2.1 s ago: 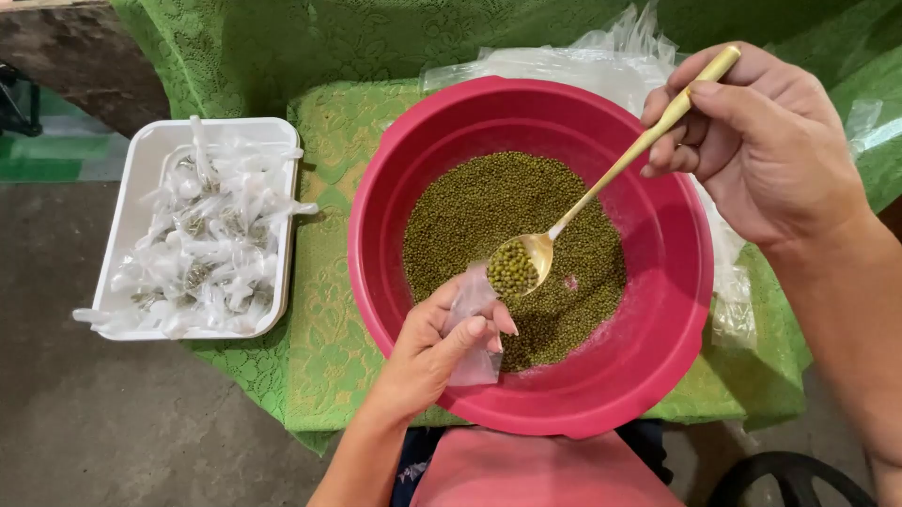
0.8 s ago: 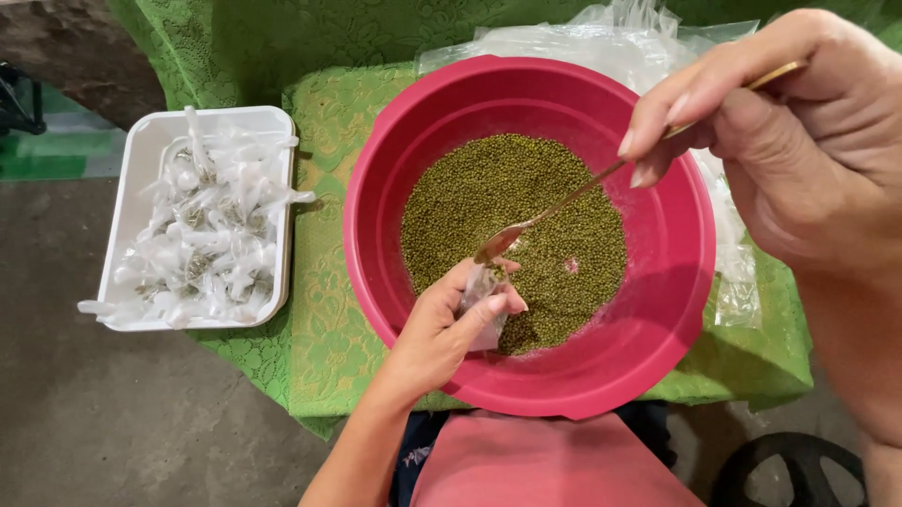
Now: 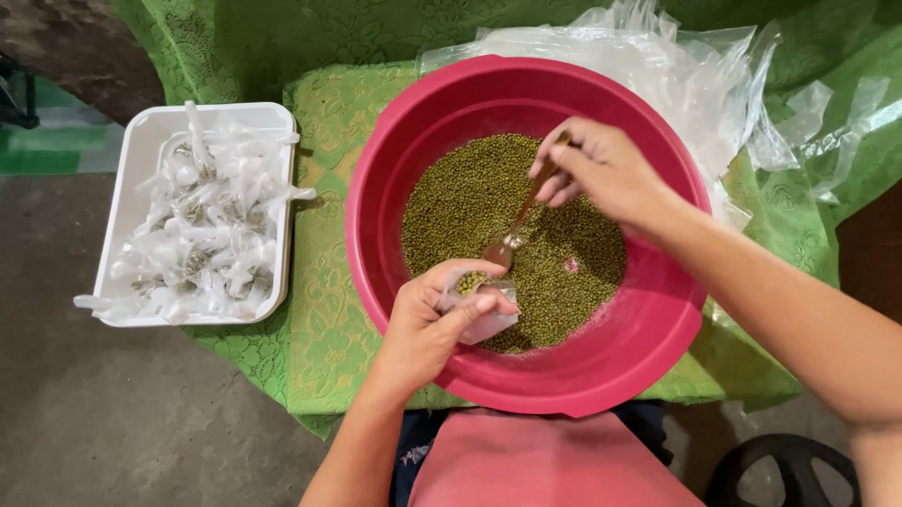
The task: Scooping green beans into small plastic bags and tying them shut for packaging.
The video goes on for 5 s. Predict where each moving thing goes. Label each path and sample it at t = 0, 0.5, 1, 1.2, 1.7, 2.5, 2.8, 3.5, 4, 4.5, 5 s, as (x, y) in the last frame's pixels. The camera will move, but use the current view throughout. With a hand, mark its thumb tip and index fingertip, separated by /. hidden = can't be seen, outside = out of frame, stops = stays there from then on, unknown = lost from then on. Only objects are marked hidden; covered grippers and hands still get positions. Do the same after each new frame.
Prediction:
long gold spoon: (531, 201) (562, 147) (641, 132) (640, 143) (630, 153) (523, 302) (466, 292) (606, 135) (611, 123) stops
small clear plastic bag: (479, 307) (463, 302) (474, 276) (488, 273) (492, 272) (453, 272) (391, 295) (479, 280) (495, 272) (548, 200) (520, 166)
left hand: (496, 297)/(504, 267) (482, 284)/(503, 278) (430, 232)/(504, 236) (444, 229)/(511, 234) (452, 229)/(531, 250) (390, 275)/(486, 226) (286, 327)/(426, 246) (405, 270)/(519, 234) (443, 310)/(516, 180) (558, 261)/(494, 142) (537, 220)/(561, 227)
right hand: (556, 152)/(541, 156) (624, 72)/(609, 87) (772, 22)/(750, 28) (772, 26)/(741, 45) (761, 56)/(740, 51) (555, 365)/(538, 357) (495, 343)/(477, 330) (655, 82)/(644, 66) (533, 264)/(521, 237) (580, 101)/(585, 105) (648, 70)/(628, 65)

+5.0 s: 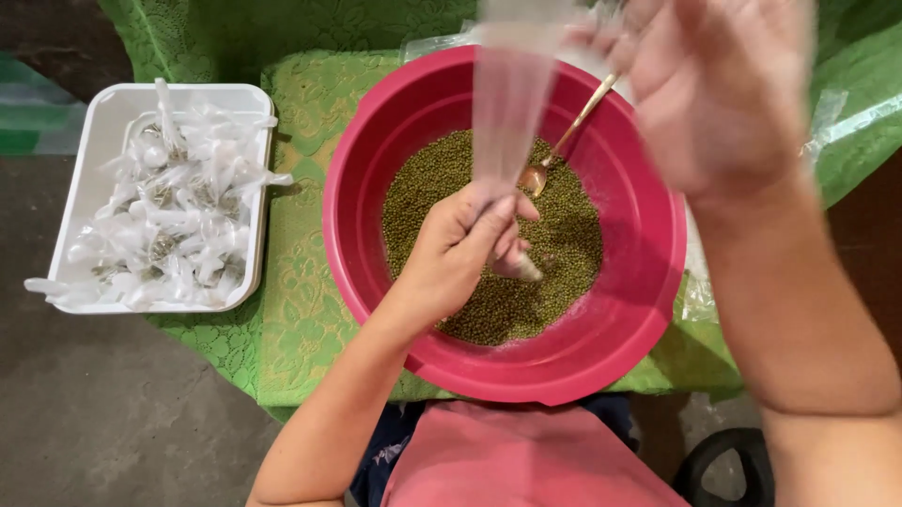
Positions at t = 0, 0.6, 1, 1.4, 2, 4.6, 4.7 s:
small clear plastic bag: (500, 155) (536, 199) (516, 225) (532, 240) (514, 216) hidden hidden
left hand: (516, 210)/(539, 218) (521, 232)/(500, 254) (526, 184)/(520, 182) (538, 258)/(517, 260) (508, 226)/(508, 220) unknown
right hand: (628, 53)/(609, 51) (600, 106)/(586, 151) (552, 269)/(569, 296) (568, 179)/(556, 218) (507, 231)/(515, 232) (706, 172)/(721, 151) (723, 165)/(740, 143)

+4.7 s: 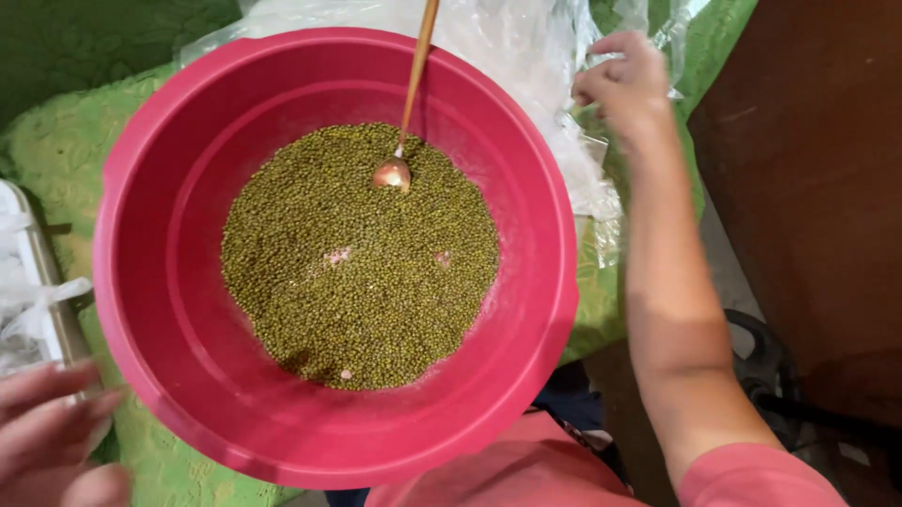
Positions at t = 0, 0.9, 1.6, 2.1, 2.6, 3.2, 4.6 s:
long gold spoon: (414, 85) (414, 85) (414, 85) (394, 95) (398, 161) (426, 115) (414, 204)
small clear plastic bag: hidden (628, 56) (297, 341) (288, 355) (317, 354) (324, 374) (348, 385)
left hand: (121, 475)/(68, 396) (368, 368)/(355, 331) (269, 311)/(278, 317) (281, 328)/(256, 330) (338, 345)/(311, 337) (307, 378)/(325, 387) (349, 388)/(341, 349)
right hand: (583, 86)/(592, 54) (645, 28)/(653, 37) (422, 307)/(400, 297) (382, 59)/(364, 25) (382, 127)/(375, 141) outside/(425, 21) (555, 113)/(480, 121)

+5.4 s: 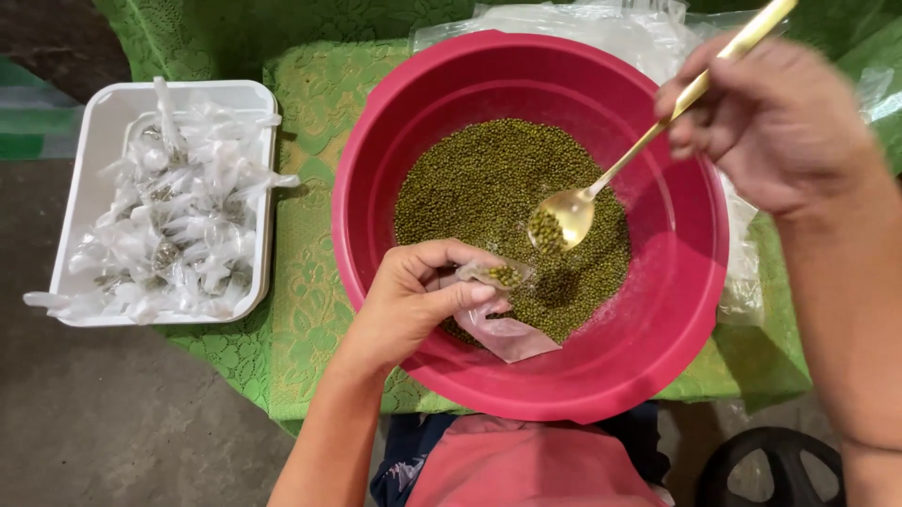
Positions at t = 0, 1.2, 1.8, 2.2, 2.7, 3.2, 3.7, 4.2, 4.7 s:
long gold spoon: (648, 137) (643, 103) (595, 132) (623, 107) (614, 141) (616, 79) (608, 96) stops
small clear plastic bag: (496, 307) (484, 302) (482, 294) (484, 293) (481, 300) (479, 294) (477, 296) (512, 216) (539, 104)
left hand: (491, 295)/(499, 266) (491, 295)/(498, 257) (488, 280)/(498, 237) (485, 276)/(481, 205) (483, 277)/(480, 202) (483, 282)/(479, 205) (480, 282)/(475, 207) (498, 307)/(492, 226) (501, 302)/(495, 225)
right hand: (706, 62)/(682, 75) (690, 41)/(658, 53) (640, 97)/(625, 91) (703, 38)/(687, 19) (704, 64)/(681, 47) (655, 32)/(627, 43) (504, 278)/(489, 254) (590, 120)/(583, 126) (596, 63)/(611, 83)

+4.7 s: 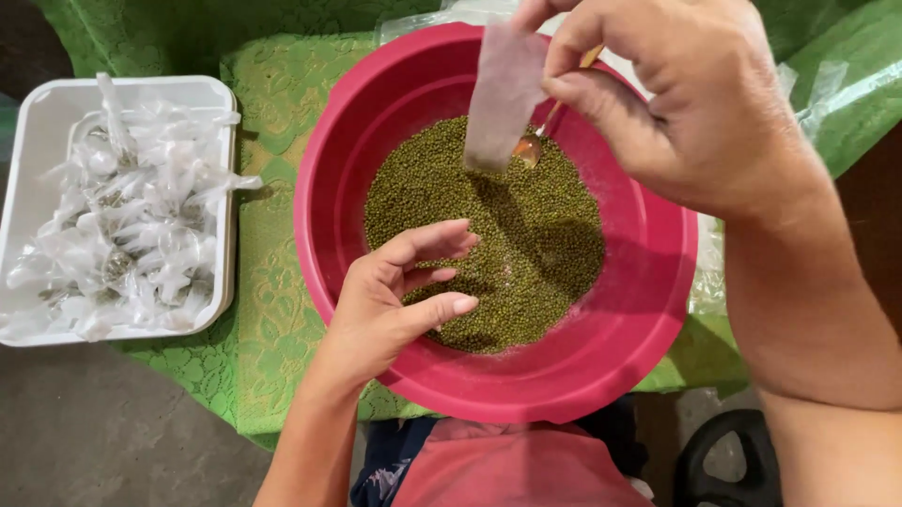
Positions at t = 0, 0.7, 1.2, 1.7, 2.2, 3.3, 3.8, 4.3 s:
small clear plastic bag: (502, 99) (547, 144) (554, 212) (491, 244) (501, 210) (510, 265) (490, 276) hidden
left hand: (473, 305)/(465, 225) (488, 230)/(516, 235) (526, 275)/(488, 298) (524, 204)/(511, 204) (506, 219)/(487, 200) (512, 264)/(522, 268) (438, 282)/(441, 267) (160, 160)/(119, 133)
right hand: (559, 56)/(575, 76) (698, 90)/(664, 2) (591, 116)/(570, 171) (518, 302)/(513, 304) (540, 227)/(552, 188) (521, 272)/(529, 272) (588, 294)/(574, 295) (773, 227)/(777, 217)

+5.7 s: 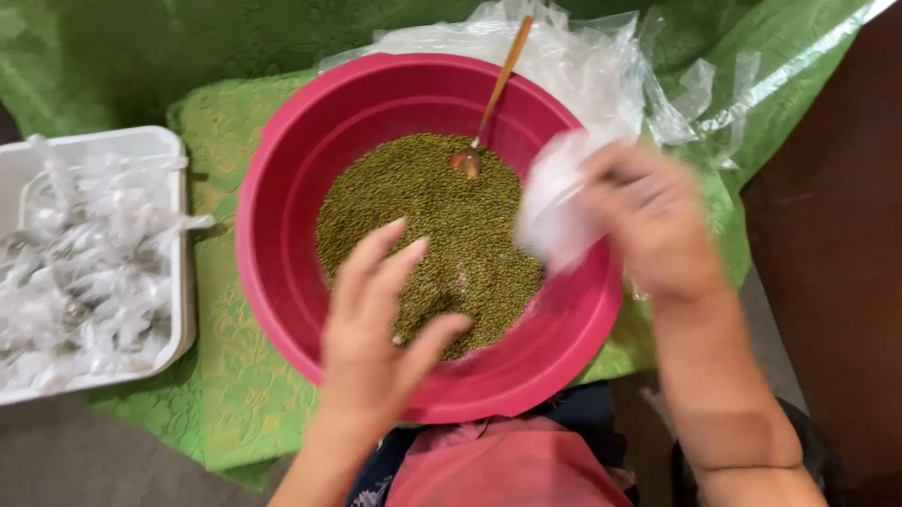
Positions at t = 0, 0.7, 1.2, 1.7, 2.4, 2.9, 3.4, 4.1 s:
long gold spoon: (496, 96) (496, 96) (496, 96) (496, 96) (464, 158) (499, 76) (471, 84) (438, 130)
small clear plastic bag: (557, 204) (439, 286) (363, 280) (357, 271) (362, 271) (369, 275) (374, 275) (366, 271)
clear plastic bag: (567, 190) (506, 279) hidden hidden hidden hidden hidden hidden
left hand: (458, 312)/(415, 244) (425, 309)/(451, 284) (362, 287)/(405, 271) (352, 272)/(408, 265) (407, 295)/(378, 285) (380, 282)/(389, 300) (397, 291)/(387, 302) (395, 287)/(392, 283)
right hand: (585, 193)/(582, 185) (511, 193)/(504, 175) unknown

